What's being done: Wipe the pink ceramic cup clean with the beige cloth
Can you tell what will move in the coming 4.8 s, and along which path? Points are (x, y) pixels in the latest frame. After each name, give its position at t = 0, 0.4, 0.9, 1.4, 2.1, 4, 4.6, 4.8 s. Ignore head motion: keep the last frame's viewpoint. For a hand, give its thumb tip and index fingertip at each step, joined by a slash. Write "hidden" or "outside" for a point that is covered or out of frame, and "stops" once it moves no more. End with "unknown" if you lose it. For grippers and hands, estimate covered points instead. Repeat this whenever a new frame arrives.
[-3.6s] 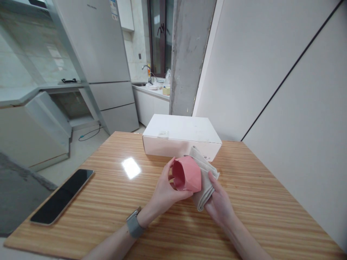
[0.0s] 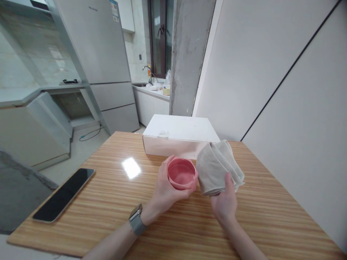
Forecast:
pink ceramic cup: hidden (184, 180) (184, 182) (192, 190) (177, 200) (177, 179) (181, 178) (181, 181)
beige cloth: (218, 168) (197, 180) (191, 182) (207, 191) (191, 204) (186, 181) stops
right hand: (224, 171)/(218, 162) (191, 189)/(189, 170) (189, 198)/(181, 187) (200, 204)/(200, 207) (188, 225)/(190, 222) (182, 194)/(177, 193) (183, 193)/(179, 194) (181, 195)/(176, 195)

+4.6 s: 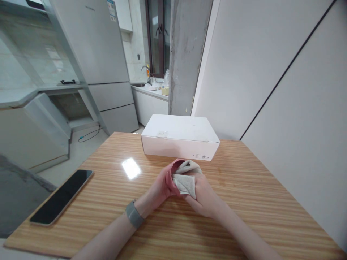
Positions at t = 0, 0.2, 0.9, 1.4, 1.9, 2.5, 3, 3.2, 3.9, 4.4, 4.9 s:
pink ceramic cup: (179, 178) (179, 180) (180, 182) (179, 182) (179, 183) (176, 190) (180, 186) (178, 195) (182, 183) (184, 189) (184, 189)
beige cloth: (187, 178) (186, 180) (187, 183) (185, 180) (188, 179) (183, 186) (188, 182) (185, 190) (190, 182) (189, 185) (192, 186)
left hand: (173, 166)/(184, 166) (172, 164)/(183, 166) (174, 165)/(185, 168) (177, 167)/(181, 170) (176, 169)/(183, 170) (177, 168)/(185, 171) (175, 169)/(185, 172) (179, 169)/(187, 178) (178, 167)/(190, 169) (183, 173)/(191, 172) (187, 174)/(192, 173)
right hand: (181, 192)/(178, 194) (179, 195)/(174, 195) (181, 200)/(175, 197) (178, 193)/(167, 190) (181, 193)/(177, 195) (178, 202)/(173, 202) (181, 198)/(175, 197) (179, 206)/(175, 207) (181, 196)/(179, 200) (182, 194)/(180, 199) (186, 196)/(186, 205)

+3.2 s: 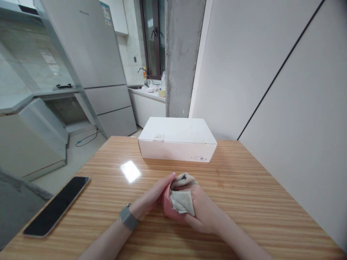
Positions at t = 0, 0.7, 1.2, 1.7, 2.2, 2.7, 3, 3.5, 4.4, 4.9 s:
pink ceramic cup: (177, 199) (180, 187) (182, 193) (183, 193) (183, 184) (182, 202) (185, 197) (181, 195) (182, 187) (178, 206)
beige cloth: (183, 194) (188, 186) (187, 189) (190, 191) (193, 183) (190, 194) (189, 189) (188, 192) (187, 188) (183, 200)
left hand: (176, 173)/(186, 181) (176, 171)/(188, 172) (181, 177)/(189, 176) (185, 178)/(190, 176) (181, 178)/(184, 177) (181, 177)/(191, 182) (185, 180)/(193, 180) (179, 174)/(187, 179) (178, 171)/(191, 173) (182, 179)/(187, 188)
right hand: (177, 212)/(173, 212) (179, 201)/(177, 205) (180, 199)/(178, 204) (184, 201)/(184, 210) (186, 189)/(182, 196) (184, 208)/(185, 215) (184, 199)/(182, 208) (179, 204)/(176, 206) (180, 192)/(174, 202) (179, 207)/(178, 220)

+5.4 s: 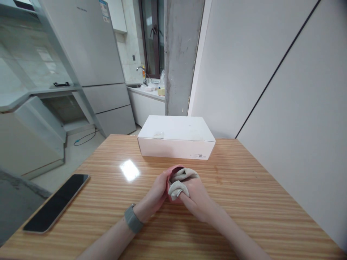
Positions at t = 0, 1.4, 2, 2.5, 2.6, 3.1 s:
pink ceramic cup: (178, 183) (179, 181) (180, 191) (177, 178) stops
beige cloth: (181, 183) (184, 178) (187, 181) (197, 173) (206, 168) (202, 163)
left hand: (174, 169)/(183, 168) (176, 173)/(181, 176) (175, 169)/(185, 172) (175, 170)/(176, 168) (172, 168)/(176, 167) (168, 163)/(182, 167)
right hand: (176, 191)/(173, 202) (178, 183)/(177, 194) (184, 186)/(184, 200) (201, 167)/(195, 164) (215, 161)/(210, 156) (198, 163)/(195, 160)

